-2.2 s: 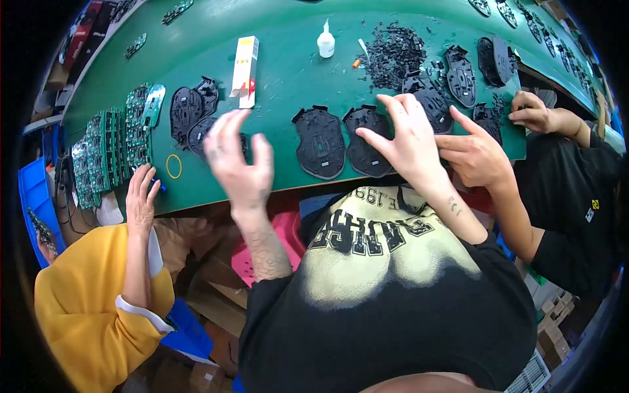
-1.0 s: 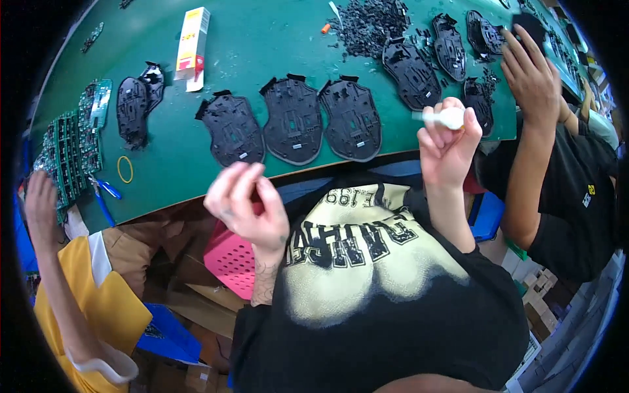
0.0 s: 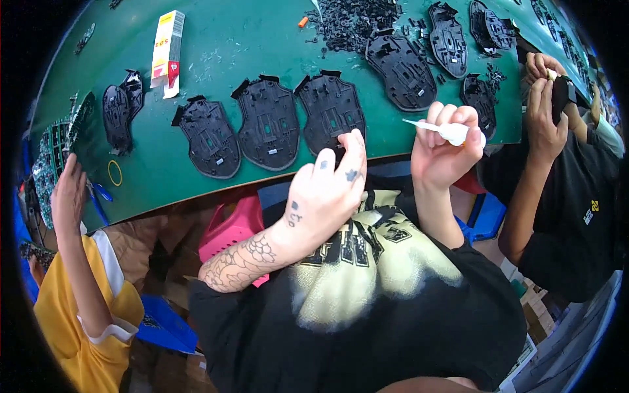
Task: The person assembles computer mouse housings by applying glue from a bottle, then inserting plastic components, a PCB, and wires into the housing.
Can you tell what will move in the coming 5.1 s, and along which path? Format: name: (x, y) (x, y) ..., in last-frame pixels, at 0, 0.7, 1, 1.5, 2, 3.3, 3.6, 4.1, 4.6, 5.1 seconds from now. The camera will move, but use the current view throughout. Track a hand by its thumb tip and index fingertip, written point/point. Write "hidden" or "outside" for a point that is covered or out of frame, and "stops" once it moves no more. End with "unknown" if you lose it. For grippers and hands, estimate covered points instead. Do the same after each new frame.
white glue bottle: (454, 133) (440, 140) (413, 140) (410, 140) (409, 140) (325, 171) (321, 170) (292, 168) (264, 165) (266, 167)
left hand: (343, 175)/(350, 138) (342, 184)/(348, 151) (334, 191)/(347, 162) unknown
right hand: (481, 129)/(454, 120) (438, 120)/(438, 129) (404, 121)/(412, 132) (393, 122)/(406, 129) (390, 128)/(402, 128) (291, 171)/(320, 154) (286, 173)/(317, 153) (260, 171)/(279, 147) (232, 170)/(251, 150) (239, 166)/(250, 147)

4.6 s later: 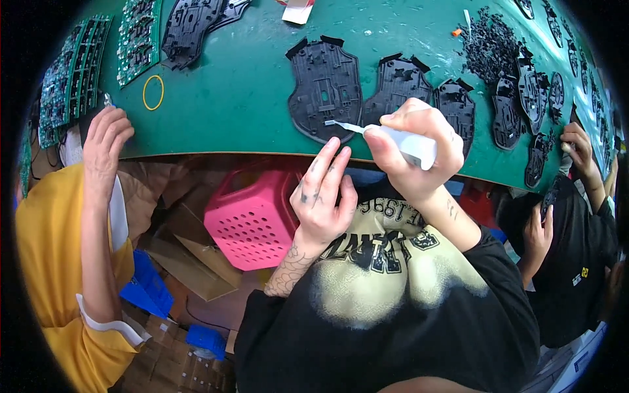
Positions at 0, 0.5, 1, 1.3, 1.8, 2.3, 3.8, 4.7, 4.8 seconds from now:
white glue bottle: (401, 144) (395, 146) (464, 100) (445, 27) (451, 20) stops
black mouse base shell: (325, 90) (325, 90) (325, 90) (325, 90) (316, 104) (375, 79) hidden hidden hidden
left hand: (343, 176)/(344, 149) (340, 176)/(341, 150) (290, 132)/(284, 104) (329, 80)/(304, 44) (294, 70)/(259, 47) (321, 45)/(311, 23) (505, 43)/(489, 10) (404, 60)/(398, 26) (400, 84)/(393, 48)
right hand: (359, 134)/(387, 123) (360, 133)/(386, 120) (438, 101)/(439, 73) (433, 31)/(439, 14) (527, 43)/(524, 41) (508, 51)/(510, 49) (547, 92)/(545, 79) outside outside

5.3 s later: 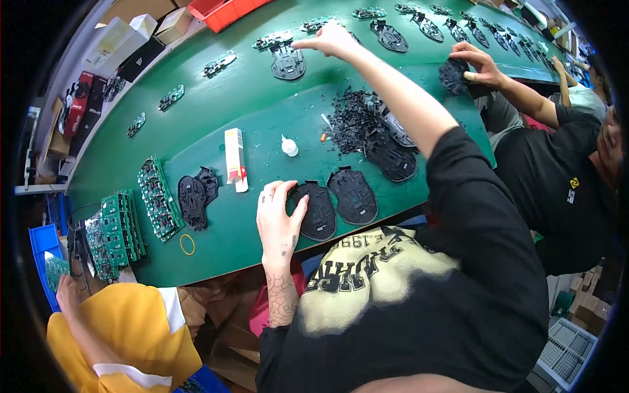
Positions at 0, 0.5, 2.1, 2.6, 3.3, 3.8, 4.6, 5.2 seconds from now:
black mouse base shell: (314, 210) (300, 207) (295, 207) (294, 209) (295, 212) (298, 210) (304, 184) (317, 174)
left hand: (304, 199)/(293, 183) (287, 200)/(274, 186) (276, 197)/(264, 183) (277, 199)/(264, 184) (277, 201)/(265, 186) (279, 198)/(267, 182) (299, 188)/(271, 166) (317, 182)/(291, 157)
right hand: (296, 53)/(321, 48) (372, 95)/(374, 90) (376, 94)/(380, 89) (350, 77)/(356, 69) (345, 77)/(348, 73) (349, 63)/(351, 59) (341, 91)/(339, 90) (331, 165)/(320, 148)

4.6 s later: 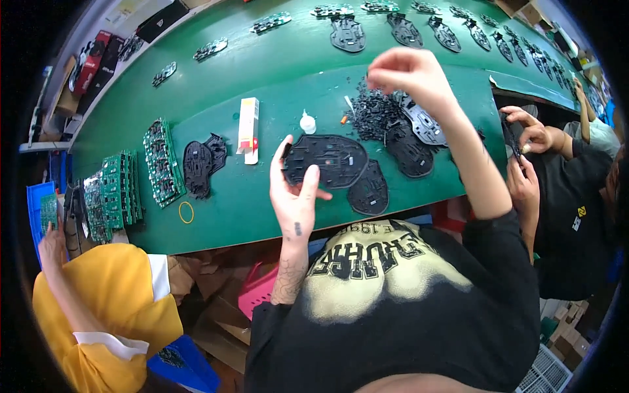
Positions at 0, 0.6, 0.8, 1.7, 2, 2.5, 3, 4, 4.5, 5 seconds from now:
black mouse base shell: (326, 161) (343, 153) (357, 161) (285, 40) (320, 36) stops
black mouse base shell: (369, 191) (369, 191) (369, 191) (369, 191) (369, 191) (369, 191) (369, 191) (346, 170) (313, 50) (268, 51)
left hand: (316, 166)/(290, 139) (337, 162)/(313, 133) (347, 165)/(327, 129) unknown
right hand: (375, 75)/(372, 74) (354, 147)/(344, 129) (367, 152)/(358, 146) (292, 35)/(300, 36) (341, 46)/(341, 43) (393, 85)/(390, 81) (423, 94)/(412, 88) (367, 171)/(364, 155) (327, 45)/(326, 38) (273, 45)/(285, 41)

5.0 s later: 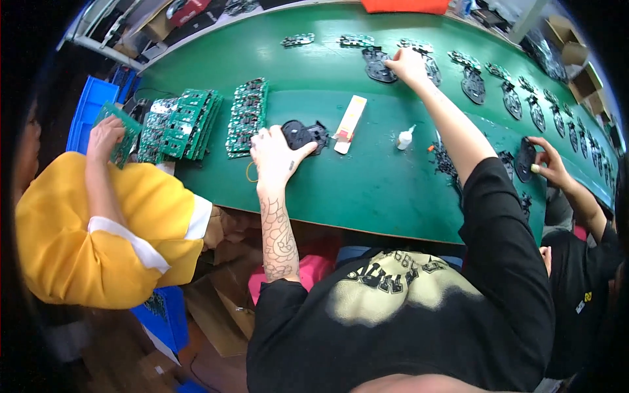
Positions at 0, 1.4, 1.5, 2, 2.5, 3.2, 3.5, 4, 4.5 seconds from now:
white glue bottle: (405, 139) (405, 139) (405, 139) (405, 139) (460, 204) (457, 237) (456, 236) (456, 237) (419, 210)
black mouse base shell: (379, 65) (466, 80) stops
black mouse base shell: (296, 136) (414, 204) (418, 202) stops
black mouse base shell: (317, 136) (371, 205) (375, 206) (362, 182) (369, 193) stops
left hand: (312, 146)/(277, 131) (366, 204)/(391, 186) (370, 206)/(395, 193) (386, 210)/(400, 206) (405, 244)/(414, 235) (409, 247)/(417, 239) (409, 246)/(417, 241) (409, 248)/(415, 244) (389, 239)/(394, 227)
right hand: (386, 62)/(396, 63) (425, 187)/(420, 183) (424, 183)/(419, 177) (411, 157)/(416, 122) (463, 209)/(461, 192) (446, 227)/(457, 225) (443, 228)/(455, 225) (445, 228)/(454, 226) (398, 202)/(412, 201)

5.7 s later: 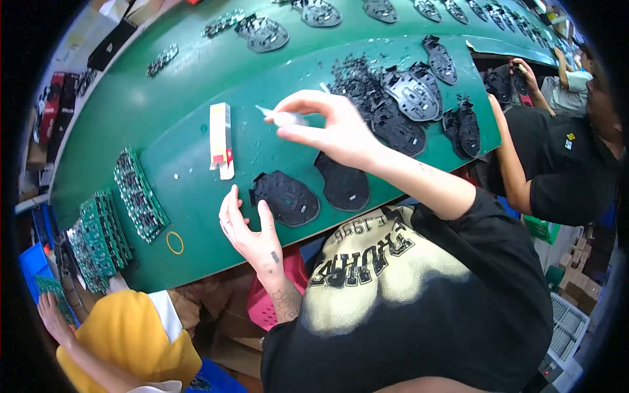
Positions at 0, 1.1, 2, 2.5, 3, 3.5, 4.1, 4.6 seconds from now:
white glue bottle: (287, 120) (270, 113) stops
black mouse base shell: (343, 181) (343, 181) (343, 181) (343, 181) (343, 181) (343, 181) (330, 183) (312, 176)
black mouse base shell: (286, 197) (295, 194) (309, 151) (335, 121) (205, 57) (202, 61) stops
left hand: (262, 204)/(237, 188) (274, 181)/(261, 164) (303, 148)/(270, 131) (311, 156)/(269, 116) (287, 214)/(285, 200) (307, 191)/(303, 172) (315, 175)/(290, 162) (296, 173)/(276, 156)
right hand: (284, 133)/(279, 114) (379, 69)/(374, 65) (330, 132)/(326, 118) (345, 98)/(333, 85) (209, 52)/(222, 42) (266, 6)/(278, 10) (369, 64)/(374, 60) (354, 115)/(344, 109)

